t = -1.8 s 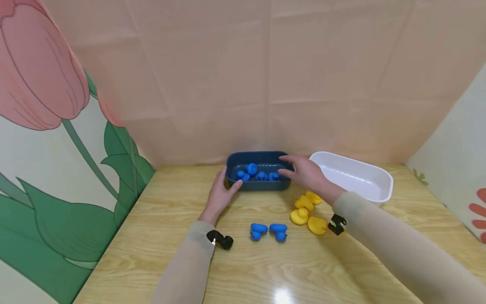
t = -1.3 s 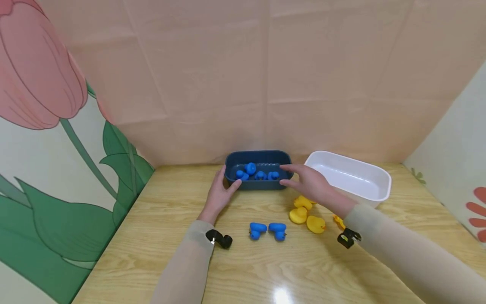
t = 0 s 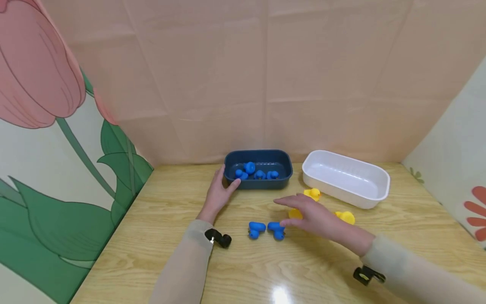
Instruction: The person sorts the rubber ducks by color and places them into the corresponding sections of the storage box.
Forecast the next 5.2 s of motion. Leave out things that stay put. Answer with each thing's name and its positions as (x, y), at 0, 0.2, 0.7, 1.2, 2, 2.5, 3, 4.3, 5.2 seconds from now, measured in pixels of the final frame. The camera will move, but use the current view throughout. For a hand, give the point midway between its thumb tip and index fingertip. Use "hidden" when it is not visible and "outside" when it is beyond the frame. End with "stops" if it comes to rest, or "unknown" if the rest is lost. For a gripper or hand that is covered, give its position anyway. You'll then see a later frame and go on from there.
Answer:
blue rubber duck: (276, 230) (276, 230) (276, 230) (276, 230) (276, 226) (280, 202) (282, 182) (277, 156) (276, 169)
right hand: (286, 213) (285, 218) (284, 225) (284, 231) (285, 227) (289, 203) (291, 183) (283, 157) (281, 156)

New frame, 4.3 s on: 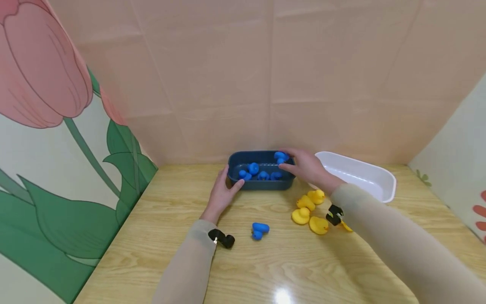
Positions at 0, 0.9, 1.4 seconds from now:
blue rubber duck: (281, 157) (280, 170) (280, 170)

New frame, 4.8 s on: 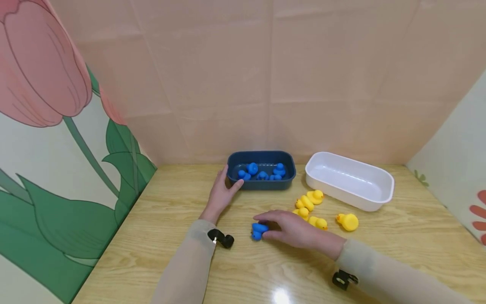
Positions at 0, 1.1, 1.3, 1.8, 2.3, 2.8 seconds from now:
blue rubber duck: (259, 231) (264, 208) (267, 198) (272, 181) (274, 165) (273, 159)
right hand: (266, 226) (273, 206) (276, 197) (282, 178) (283, 163) (283, 157)

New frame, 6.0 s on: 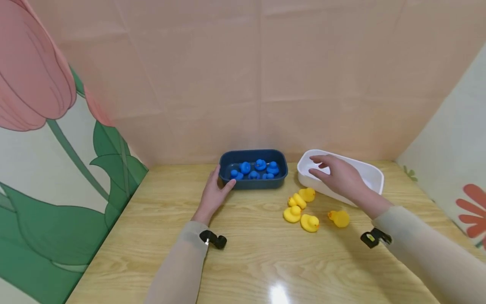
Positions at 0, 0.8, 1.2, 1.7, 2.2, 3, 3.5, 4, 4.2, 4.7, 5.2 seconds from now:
right hand: (319, 166) (341, 173) (351, 177) (360, 180) (370, 180) (382, 179) (383, 179) (379, 180) (376, 180) stops

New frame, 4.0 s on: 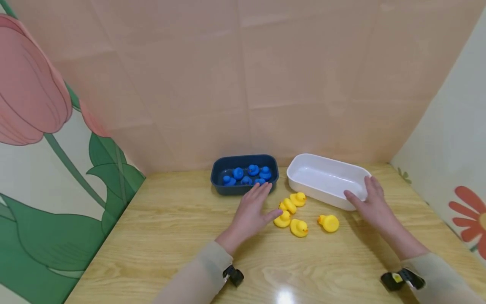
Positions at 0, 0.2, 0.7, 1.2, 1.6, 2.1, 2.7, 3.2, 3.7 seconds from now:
yellow rubber duck: (283, 220) (283, 220) (283, 220) (283, 220) (282, 219) (282, 219) (281, 219) (278, 209) (281, 191)
left hand: (286, 197) (288, 200) (292, 206) (294, 213) (293, 215) (292, 216) (291, 218) (288, 210) (291, 192)

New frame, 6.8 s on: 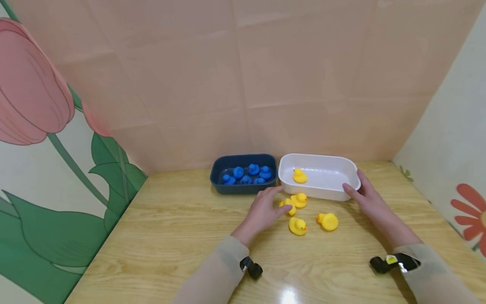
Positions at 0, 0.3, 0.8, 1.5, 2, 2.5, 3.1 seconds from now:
yellow rubber duck: (288, 206) (288, 206) (287, 205) (287, 206) (287, 206) (288, 203) (287, 195)
left hand: (297, 196) (298, 199) (299, 203) (300, 203) (300, 205) (301, 202) (299, 192)

